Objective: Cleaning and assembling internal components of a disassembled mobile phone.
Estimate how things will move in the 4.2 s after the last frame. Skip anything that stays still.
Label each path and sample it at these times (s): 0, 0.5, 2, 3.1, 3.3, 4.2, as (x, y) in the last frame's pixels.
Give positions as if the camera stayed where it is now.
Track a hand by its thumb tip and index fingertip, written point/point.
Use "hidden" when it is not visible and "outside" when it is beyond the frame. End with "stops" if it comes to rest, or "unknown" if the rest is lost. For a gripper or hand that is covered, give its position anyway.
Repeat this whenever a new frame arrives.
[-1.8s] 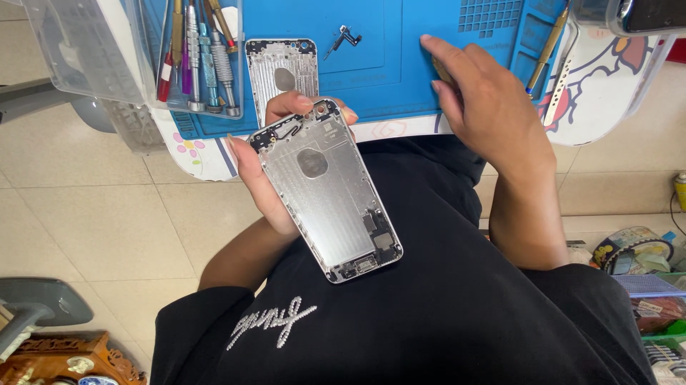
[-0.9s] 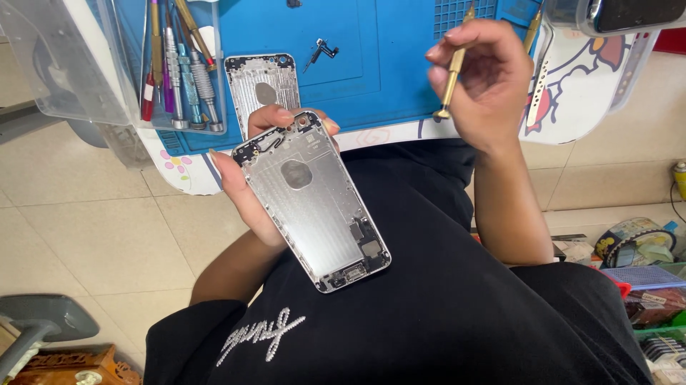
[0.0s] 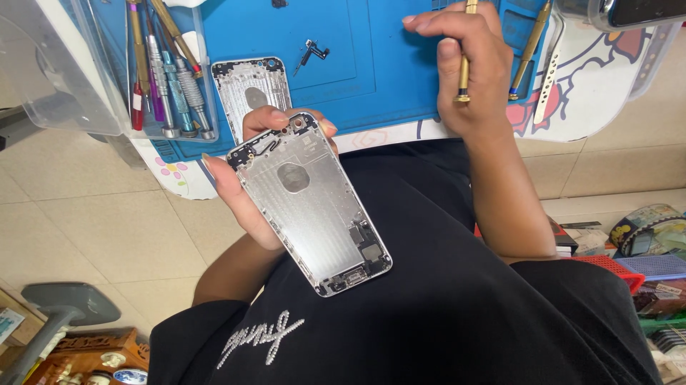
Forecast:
gold precision screwdriver: (467, 45) (456, 59) (455, 45) (427, 101) (419, 104) (451, 81)
right hand: (448, 37)/(428, 31) (446, 45)/(435, 40) (428, 38)/(430, 37) (423, 104)/(414, 66) (420, 116)/(404, 71) (456, 104)/(439, 84)

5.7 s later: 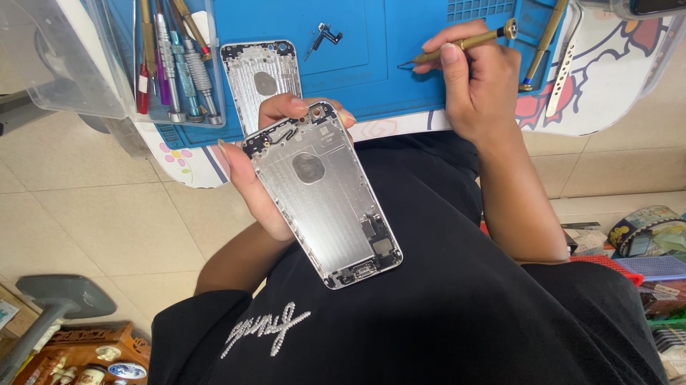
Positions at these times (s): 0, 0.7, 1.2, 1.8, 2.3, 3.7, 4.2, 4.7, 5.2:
gold precision screwdriver: (461, 46) (462, 53) (446, 65) (447, 65) (445, 67) (445, 38) (435, 34) (457, 71) (431, 70)
right hand: (448, 40)/(435, 55) (447, 46)/(439, 43) (425, 54)/(439, 52) (426, 55)/(439, 52) (429, 55)/(432, 47) (453, 69)/(416, 48) (436, 68)/(413, 37) (407, 135)/(456, 32) (405, 82)/(428, 74)

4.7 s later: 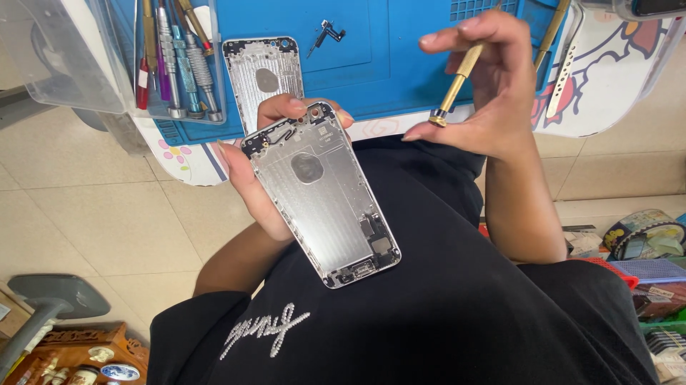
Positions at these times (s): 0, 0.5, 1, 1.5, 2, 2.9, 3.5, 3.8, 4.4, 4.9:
silver phone housing with black speaker module: (322, 196) (321, 194) (328, 194) (328, 194) (326, 196) (327, 196) (374, 156) (419, 144) (442, 91) (434, 79)
gold precision screwdriver: (462, 73) (435, 72) (478, 81) (454, 69) (454, 70) (454, 72) (483, 81) (499, 111) (510, 71) (494, 55)
left hand: (211, 146)/(301, 131) (211, 145)/(301, 126) (218, 139)/(307, 125) (220, 142)/(308, 126) (218, 143)/(307, 127) (220, 143)/(307, 127) (293, 90)/(363, 70) (348, 65)/(418, 55) (405, 87)/(422, 68) (403, 135)/(410, 157)
right hand: (411, 135)/(461, 34) (408, 83)/(432, 75) (446, 75)/(435, 45) (433, 58)/(439, 53) (438, 63)/(441, 56) (435, 65)/(438, 58) (473, 89)/(450, 65) (489, 126)/(475, 100) (487, 71)/(483, 60) (470, 54)/(469, 37)

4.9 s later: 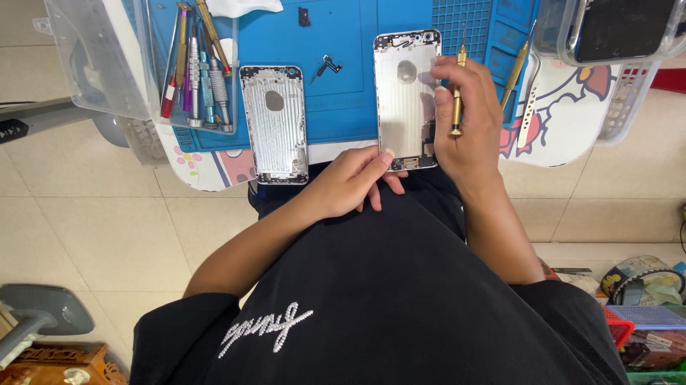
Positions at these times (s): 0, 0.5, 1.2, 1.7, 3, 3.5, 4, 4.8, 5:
gold precision screwdriver: (459, 88) (452, 85) (496, 103) (493, 185) (457, 228) stops
left hand: (387, 152)/(395, 174) (383, 149)/(390, 179) (374, 150)/(399, 163) (391, 196)/(374, 164) (374, 236)/(361, 221) stops
right hand: (440, 86)/(438, 72) (435, 85)/(431, 70) (479, 101)/(473, 83) (504, 193)/(459, 177) (458, 247)/(408, 228) (461, 243)/(409, 228) (458, 239)/(409, 227) (457, 247)/(408, 229) (457, 244)/(407, 228)

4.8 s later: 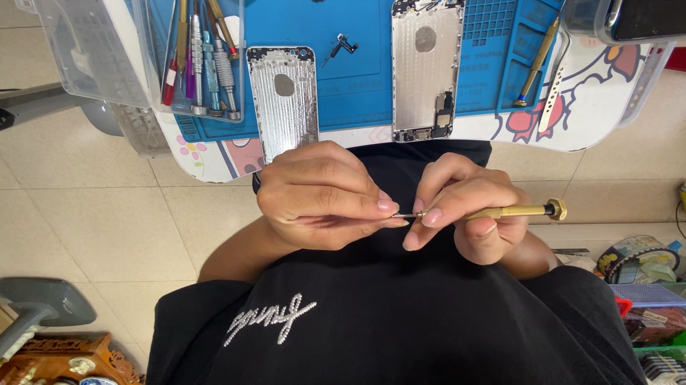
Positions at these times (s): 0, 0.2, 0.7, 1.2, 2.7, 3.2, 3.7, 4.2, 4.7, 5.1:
silver phone housing with black speaker module: (426, 68) (426, 68) (426, 68) (428, 67) (469, 195) (470, 250) (474, 274) (480, 281) (449, 242) (392, 198)
gold precision screwdriver: (485, 212) (485, 210) (486, 209) (479, 110) (546, 113) (507, 152) (501, 174) (509, 183) (516, 152) (513, 152)
left hand: (400, 225)/(385, 208) (400, 223)/(386, 205) (398, 226)/(382, 165) (410, 155)/(394, 82) (392, 188)/(422, 143) (385, 196)/(414, 184) (392, 217)/(415, 211) (393, 224)/(419, 219) (365, 188)/(423, 150) (336, 173)/(433, 130)
right hand: (488, 235)/(431, 215) (488, 232)/(431, 215) (492, 230)/(437, 212) (460, 105)/(450, 91) (510, 119)/(529, 110) (479, 162)/(484, 155) (479, 182)/(480, 180) (484, 194)/(489, 189) (478, 169)/(491, 156) (453, 169)/(478, 148)

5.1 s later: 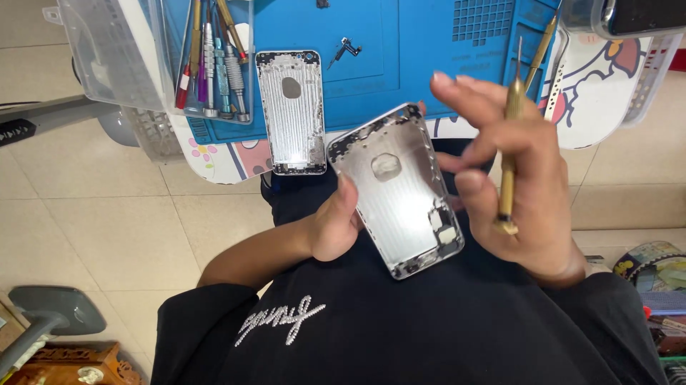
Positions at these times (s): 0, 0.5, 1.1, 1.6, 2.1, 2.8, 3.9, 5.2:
silver phone housing with black speaker module: (396, 191) (387, 185) (421, 197) (429, 212) (425, 195) (416, 185) (399, 231) (440, 206)
gold precision screwdriver: (509, 144) (429, 233) (405, 253) (403, 255) (403, 249) (393, 265) (482, 262) (428, 258)
left hand: (342, 165)/(436, 129) (325, 239)/(411, 130) (352, 250)/(435, 137) (329, 137)/(368, 98) (393, 177)/(452, 143) (377, 177)/(405, 139) (327, 213)/(402, 153) (380, 328)/(359, 199)
right hand: (452, 162)/(477, 141) (394, 268)/(409, 244) (379, 272)/(378, 247) (375, 277)/(394, 263) (372, 288)/(377, 255) (362, 308)/(358, 261) (472, 279)/(456, 241) (430, 277)/(421, 243)

